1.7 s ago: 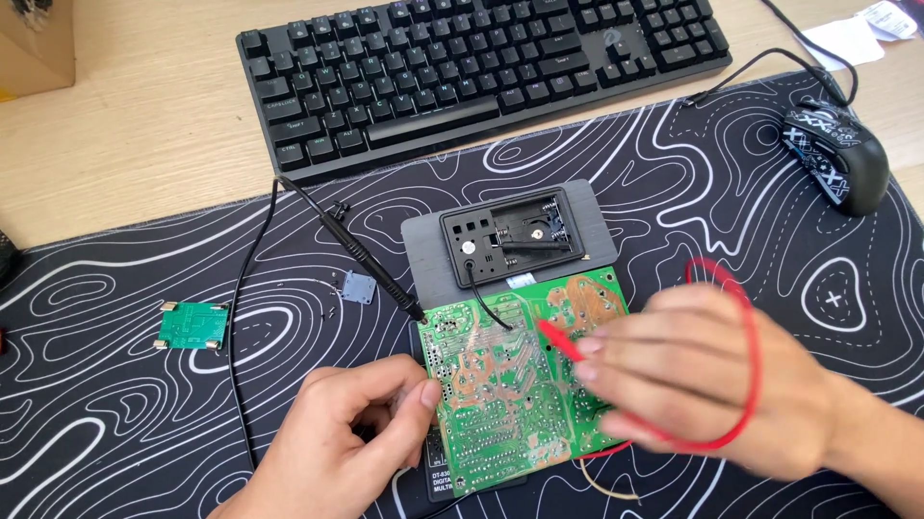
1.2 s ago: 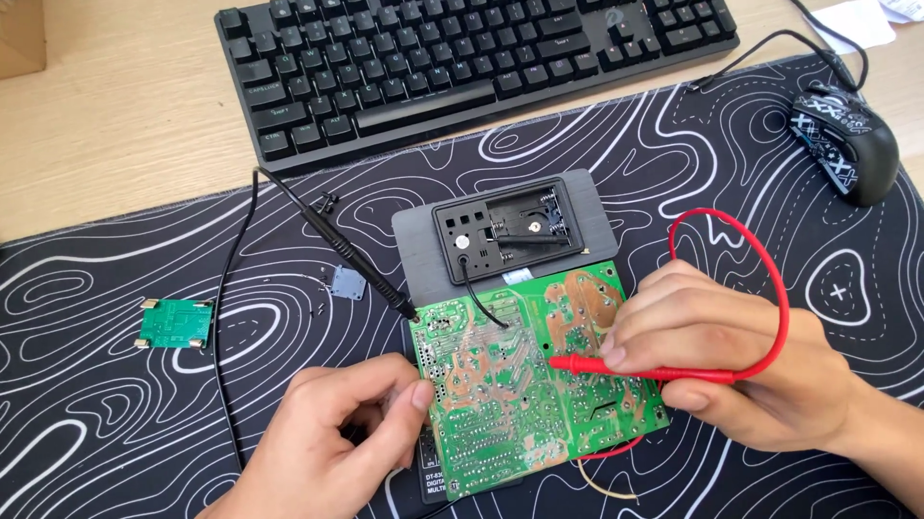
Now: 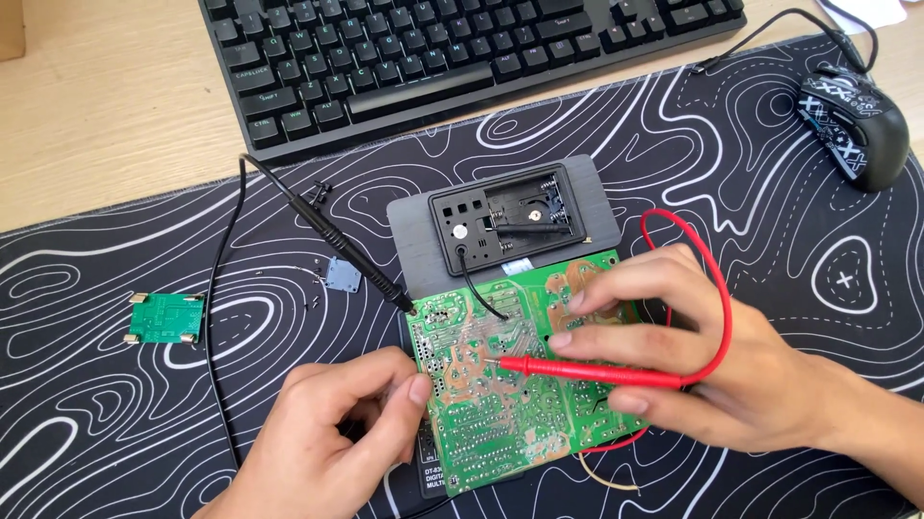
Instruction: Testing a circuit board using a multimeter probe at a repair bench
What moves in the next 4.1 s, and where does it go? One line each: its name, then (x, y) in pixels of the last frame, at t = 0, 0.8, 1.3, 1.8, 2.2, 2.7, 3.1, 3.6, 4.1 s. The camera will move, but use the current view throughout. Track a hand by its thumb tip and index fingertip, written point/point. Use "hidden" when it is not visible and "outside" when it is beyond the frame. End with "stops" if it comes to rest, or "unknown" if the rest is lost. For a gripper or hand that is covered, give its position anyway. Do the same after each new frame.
red multimeter probe: (585, 372) (570, 361) (568, 359) (695, 295) (697, 286) (692, 287) (689, 314) (686, 319) (694, 327)
right hand: (621, 396)/(560, 348) (598, 379)/(550, 353) (594, 380)/(545, 350) (715, 319)/(667, 304) (698, 293)/(640, 294) (700, 288)/(638, 301) (698, 321)/(628, 325) (699, 324)/(630, 331) (692, 336)/(638, 342)

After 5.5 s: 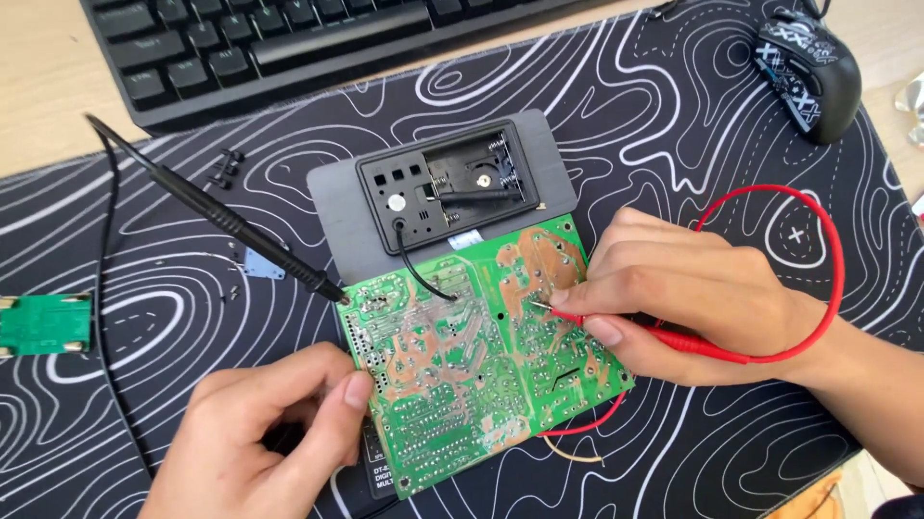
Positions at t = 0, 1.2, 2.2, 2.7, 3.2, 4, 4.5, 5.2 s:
red multimeter probe: (642, 333) (627, 311) (621, 318) (629, 311) (631, 314) (609, 325) (600, 332) (602, 345)
left hand: (365, 381)/(343, 449) (369, 386)/(344, 440) (379, 368)/(358, 425) (378, 365)/(354, 421) (379, 365)/(354, 424) (376, 367)/(342, 426) stops
right hand: (590, 321)/(559, 312) (581, 300)/(560, 280) (568, 312)/(545, 297) (574, 311)/(548, 291) (576, 309)/(551, 289) (554, 306)/(542, 291) (552, 313)/(535, 290) (548, 323)/(535, 297)

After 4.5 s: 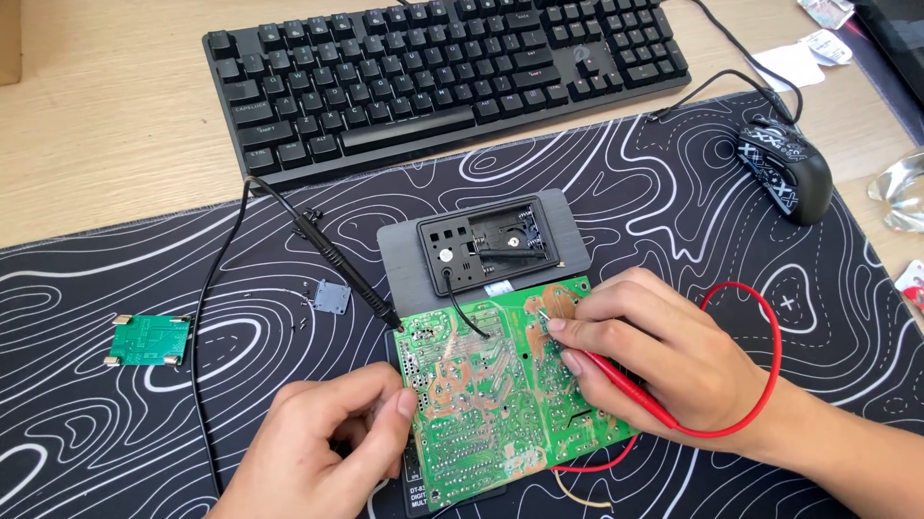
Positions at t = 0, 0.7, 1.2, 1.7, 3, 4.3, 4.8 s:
red multimeter probe: (609, 372) (610, 382) (630, 375) (635, 332) (653, 351) (657, 322) (659, 329)
right hand: (569, 354)/(554, 334) (565, 362)/(554, 339) (579, 367)/(565, 341) (605, 354)/(587, 328) (627, 356)/(598, 355) (631, 323)/(609, 316) (633, 330)/(609, 328)

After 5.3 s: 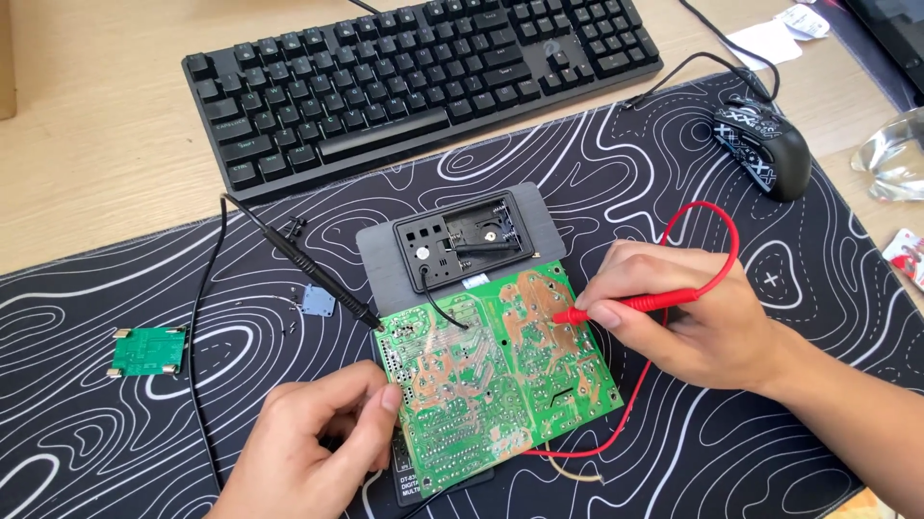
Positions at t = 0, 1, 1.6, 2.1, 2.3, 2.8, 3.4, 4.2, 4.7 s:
red multimeter probe: (627, 306) (634, 305) (634, 314) (632, 322) (632, 322) (632, 330) (635, 367) (628, 358) (621, 365)
right hand: (601, 307)/(586, 311) (607, 302)/(589, 304) (603, 318)/(581, 317) (601, 326)/(580, 319) (602, 327)/(580, 323) (598, 334)/(585, 333) (597, 365)/(586, 363) (591, 362)/(576, 355) (591, 370)/(568, 359)

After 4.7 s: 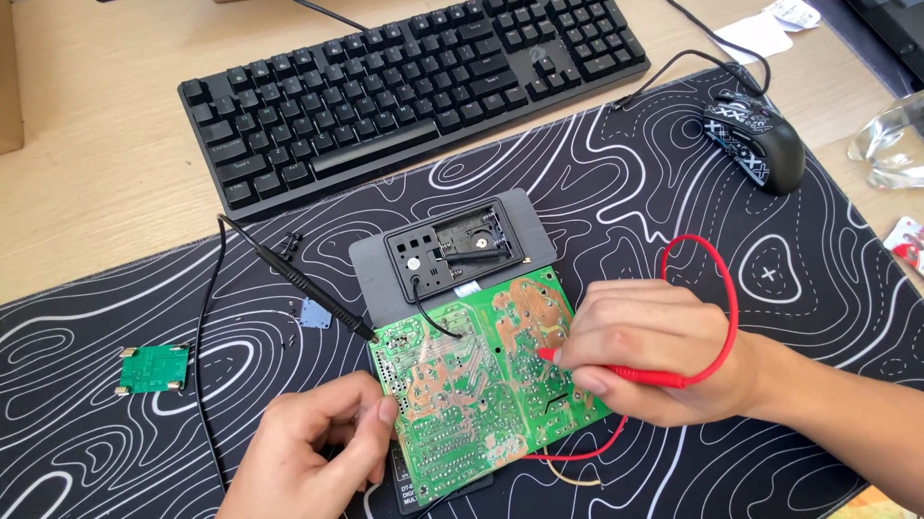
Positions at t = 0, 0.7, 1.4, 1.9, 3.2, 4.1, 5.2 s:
red multimeter probe: (609, 369) (613, 352) (603, 351) (597, 336) (603, 314) (601, 327) (630, 343)
right hand: (579, 376)/(558, 365) (583, 357)/(567, 361) (575, 358)/(552, 358) (576, 352)/(543, 323) (577, 329)/(549, 314) (582, 346)/(550, 329) (612, 366)/(587, 369)

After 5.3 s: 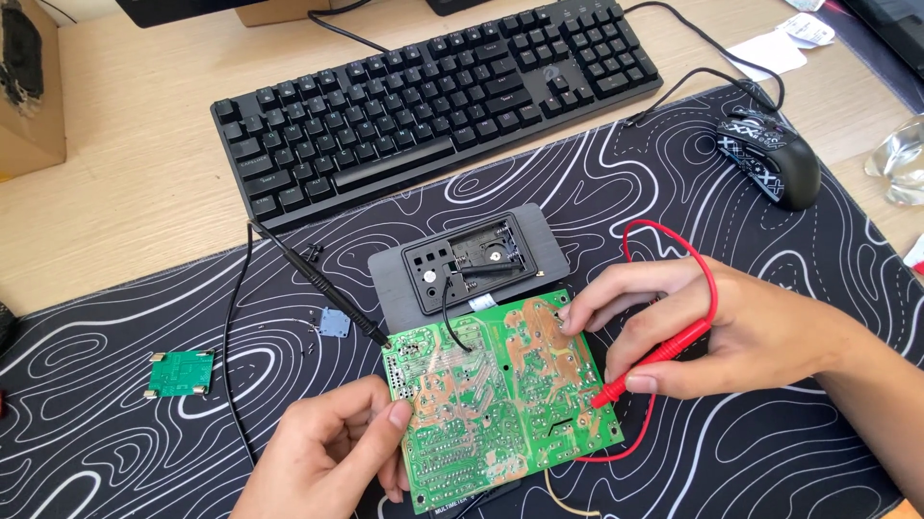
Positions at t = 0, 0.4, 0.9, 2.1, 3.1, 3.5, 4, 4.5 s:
red multimeter probe: (650, 363) (659, 362) (662, 342) (626, 328) (629, 328) stops
right hand: (630, 381)/(610, 396) (633, 377)/(627, 396) (634, 349)/(634, 372) (604, 345)/(574, 341) (608, 343)/(585, 342) stops

